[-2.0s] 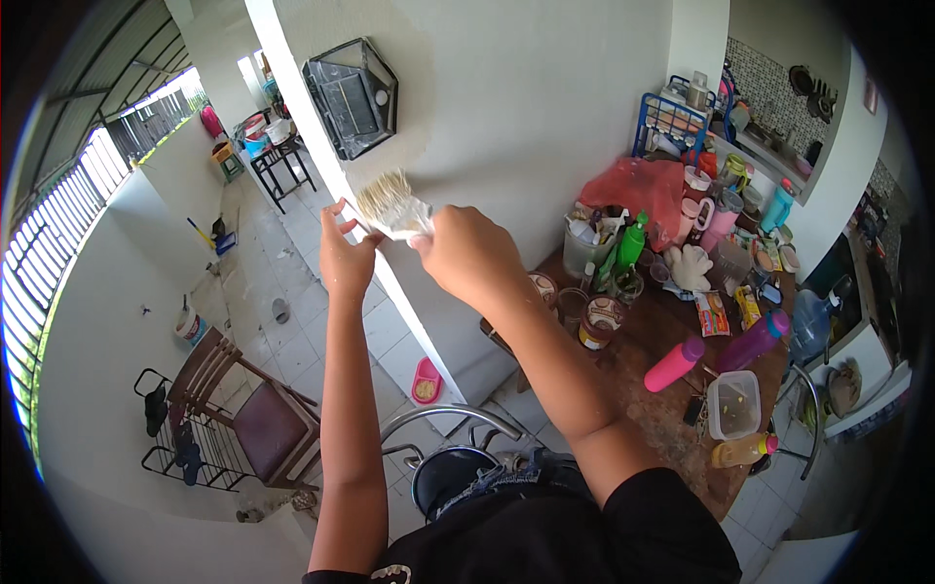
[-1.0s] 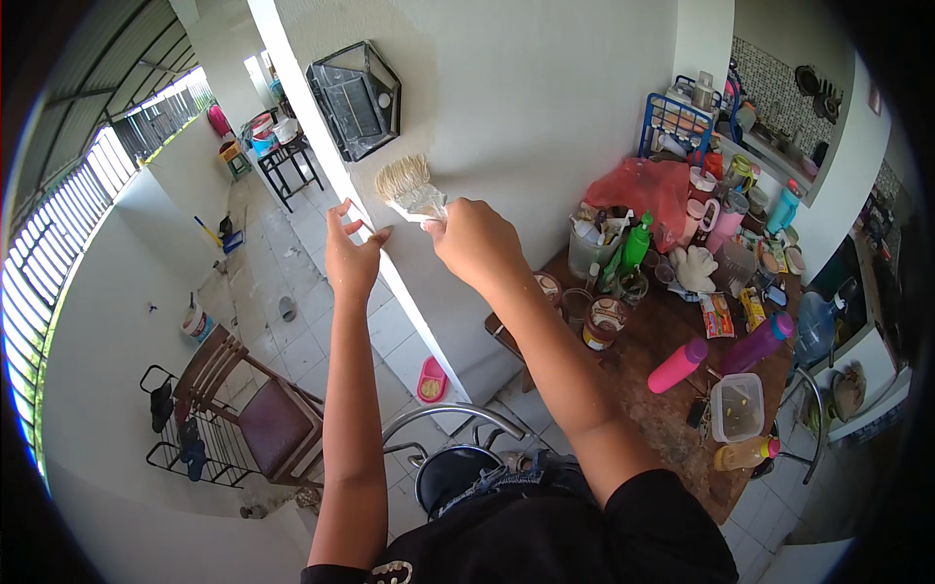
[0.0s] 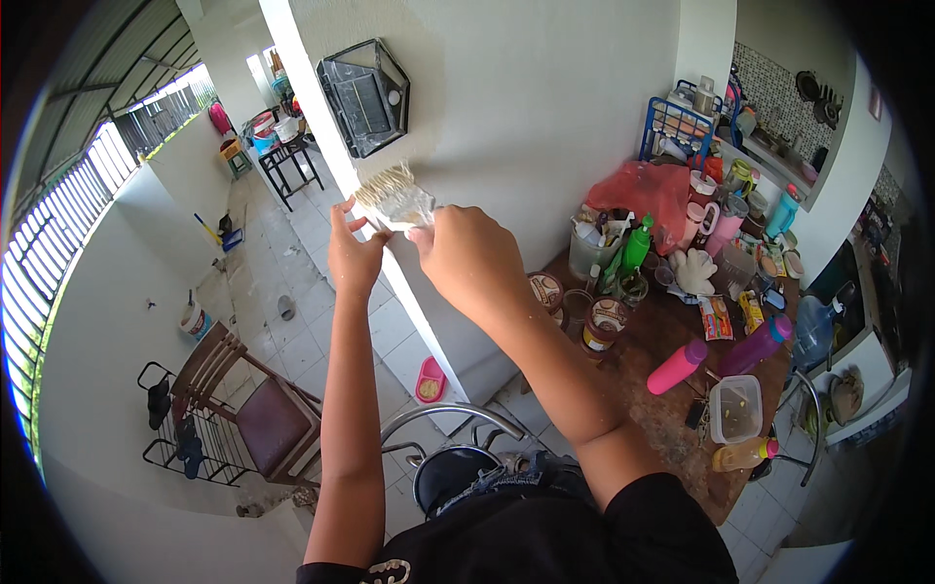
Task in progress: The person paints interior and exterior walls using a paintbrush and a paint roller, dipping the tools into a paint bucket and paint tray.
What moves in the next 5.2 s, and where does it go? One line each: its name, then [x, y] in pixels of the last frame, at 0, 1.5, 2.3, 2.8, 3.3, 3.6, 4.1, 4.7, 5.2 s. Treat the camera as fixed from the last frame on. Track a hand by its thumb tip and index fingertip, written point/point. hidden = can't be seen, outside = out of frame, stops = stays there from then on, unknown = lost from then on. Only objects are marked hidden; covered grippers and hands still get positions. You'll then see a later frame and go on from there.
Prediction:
white paintbrush: [400, 206] [395, 199] [408, 201] [423, 211] [355, 324] [292, 430] [283, 519] [388, 530] [538, 556]
left hand: [389, 232]/[351, 206] [388, 235]/[351, 205] [389, 233]/[356, 198] [394, 232]/[363, 205] [400, 328]/[388, 322] [366, 365]/[362, 365] [364, 418]/[364, 415] [439, 432]/[427, 428] [554, 451]/[545, 446]
right hand: [416, 238]/[440, 244] [410, 232]/[432, 241] [426, 229]/[447, 235] [439, 242]/[459, 249] [388, 379]/[368, 360] [339, 471]/[314, 451] [337, 547]/[323, 537] [435, 567]/[412, 546] outside/[542, 570]

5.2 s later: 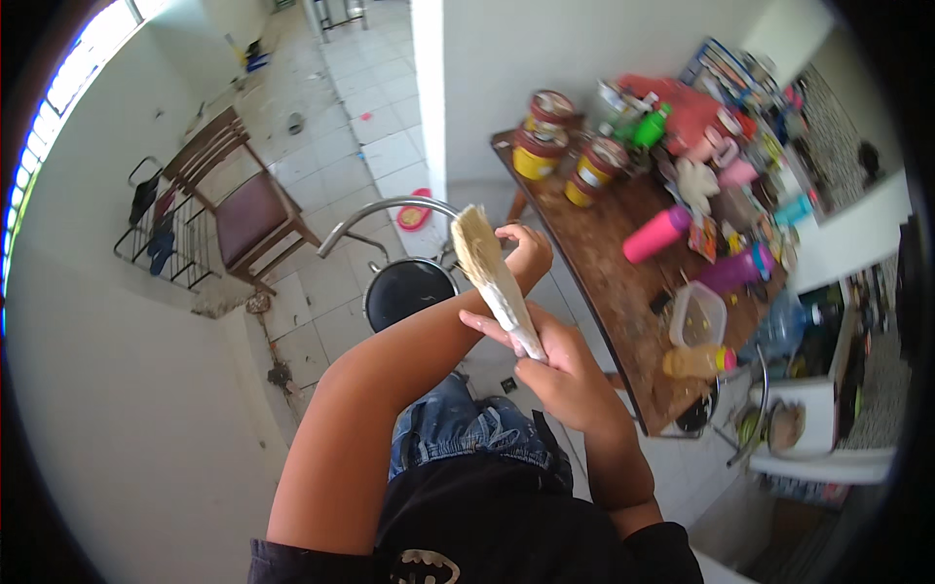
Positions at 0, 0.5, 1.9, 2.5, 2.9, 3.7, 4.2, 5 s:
white paintbrush: [494, 280] [616, 335] [537, 251] [477, 195] [455, 158] [547, 212] [499, 175] [731, 450]
left hand: [525, 247]/[519, 238] [621, 342]/[626, 333] unknown
right hand: [522, 359]/[492, 306] [593, 403]/[615, 381] [478, 343]/[516, 339] [422, 303]/[462, 274] [403, 241]/[441, 227] [541, 237]/[532, 249] [503, 202]/[492, 213] [719, 465]/[710, 452]

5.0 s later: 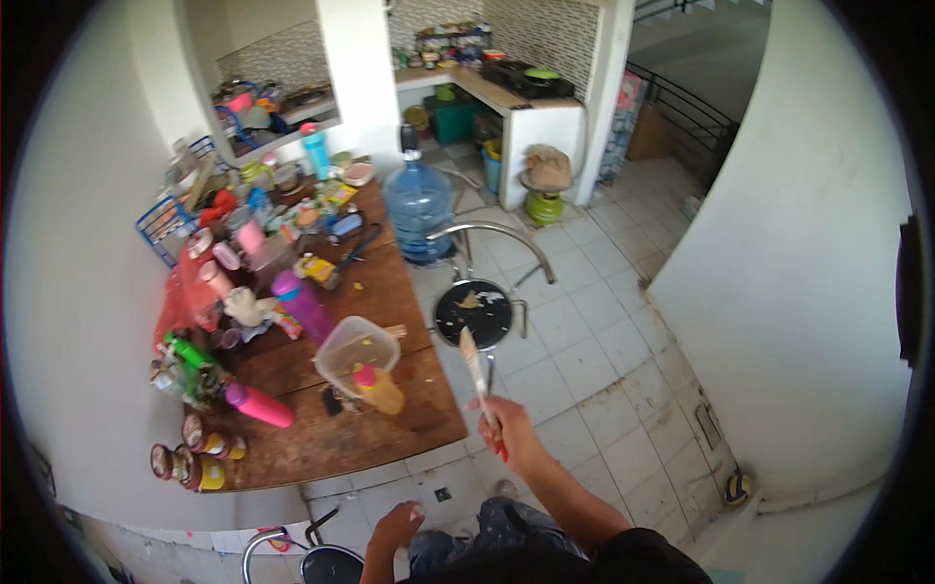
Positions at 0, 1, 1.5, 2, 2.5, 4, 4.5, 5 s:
white paintbrush: [476, 375] [652, 274] [676, 231] [676, 161] [694, 170] [684, 120] [676, 112] [682, 124]
left hand: [421, 518]/[416, 508] [557, 310]/[560, 305] [612, 226]/[613, 224] [608, 183]/[605, 182] [634, 142]/[632, 141] [645, 109]/[637, 108] [641, 110]/[633, 106] [656, 113]/[650, 106]
right hand: [489, 397]/[471, 407] [658, 284]/[646, 292] [672, 237]/[675, 240] [674, 163]/[675, 167] [690, 170]/[692, 174] [684, 120]/[686, 122] [676, 112]/[678, 114] [680, 122]/[681, 123]

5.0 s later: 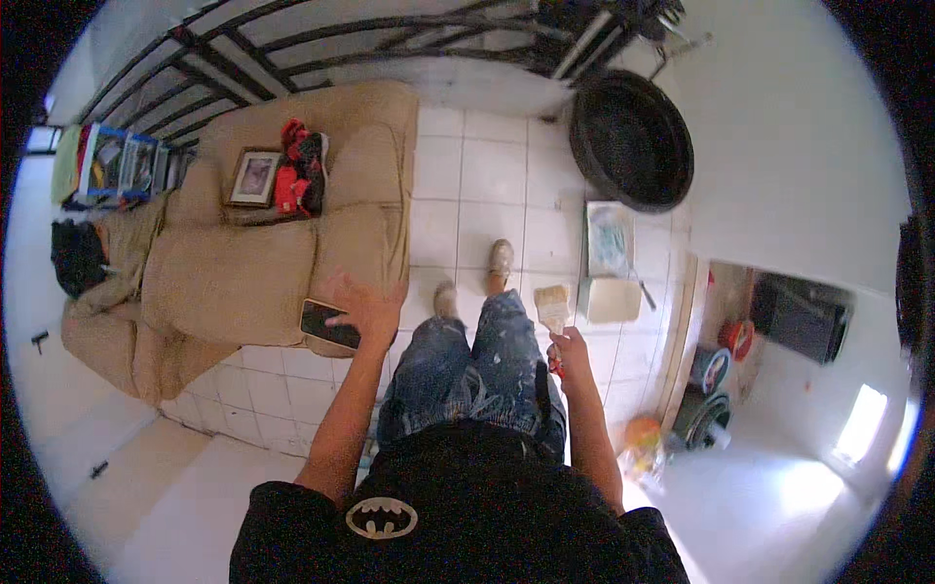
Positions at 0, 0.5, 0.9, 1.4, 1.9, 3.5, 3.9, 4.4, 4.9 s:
white paintbrush: [554, 312] [574, 350] [630, 359] [655, 352] [642, 341] [608, 317] [604, 303] [584, 291] [594, 300]
left hand: [397, 289]/[342, 274] [480, 336]/[472, 302] [528, 356]/[517, 333] [579, 352]/[575, 329] [556, 330]/[554, 311] [547, 337]/[549, 329] [548, 342]/[547, 331] [554, 343]/[550, 330] [548, 338]/[543, 326]
right hand: [552, 331]/[556, 334] [568, 369]/[569, 367] [626, 374]/[628, 373] [651, 366]/[652, 370] [639, 356]/[638, 362] [608, 332]/[603, 334] [604, 311]/[601, 314] [587, 299]/[585, 300] [602, 312]/[599, 309]

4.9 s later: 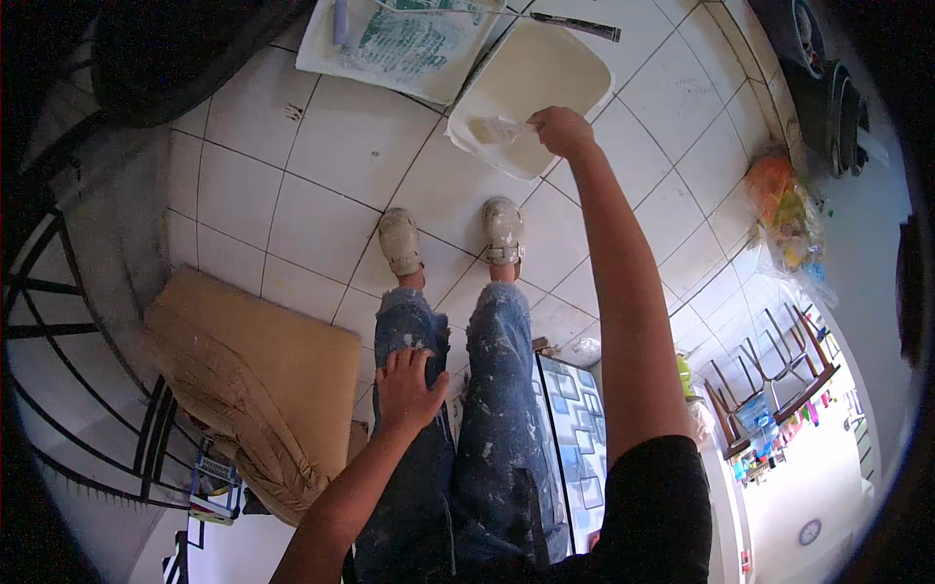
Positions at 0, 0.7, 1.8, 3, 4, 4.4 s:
white paintbrush: [503, 128] [508, 143] [516, 159] [529, 165] [438, 42] [389, 60]
left hand: [443, 375]/[426, 353] [438, 373]/[424, 355] [446, 369]/[429, 357] [450, 363]/[435, 352] [466, 254]/[453, 244] [482, 258]/[471, 246]
right hand: [539, 131]/[530, 128] [548, 132]/[538, 129] [530, 159]/[530, 159] [565, 150]/[547, 145] [435, 73]/[444, 69] [415, 71]/[417, 71]

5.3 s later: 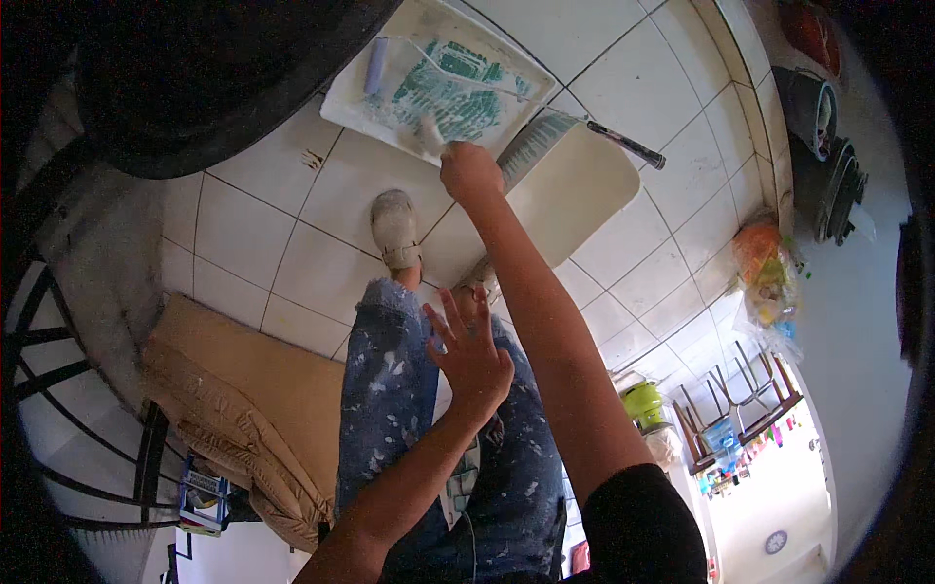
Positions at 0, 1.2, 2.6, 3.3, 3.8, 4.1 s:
white paintbrush: [434, 139] [442, 104] [474, 92] [448, 110] [448, 112] [443, 122]
left hand: [487, 349]/[475, 287] [494, 349]/[484, 295] [498, 350]/[481, 303] [502, 349]/[490, 307] [502, 354]/[490, 314] [506, 356]/[494, 323]
right hand: [445, 158]/[449, 156] [455, 142]/[452, 121] [487, 129]/[488, 124] [464, 138]/[465, 133] [461, 144]/[455, 129] [457, 155]/[454, 137]

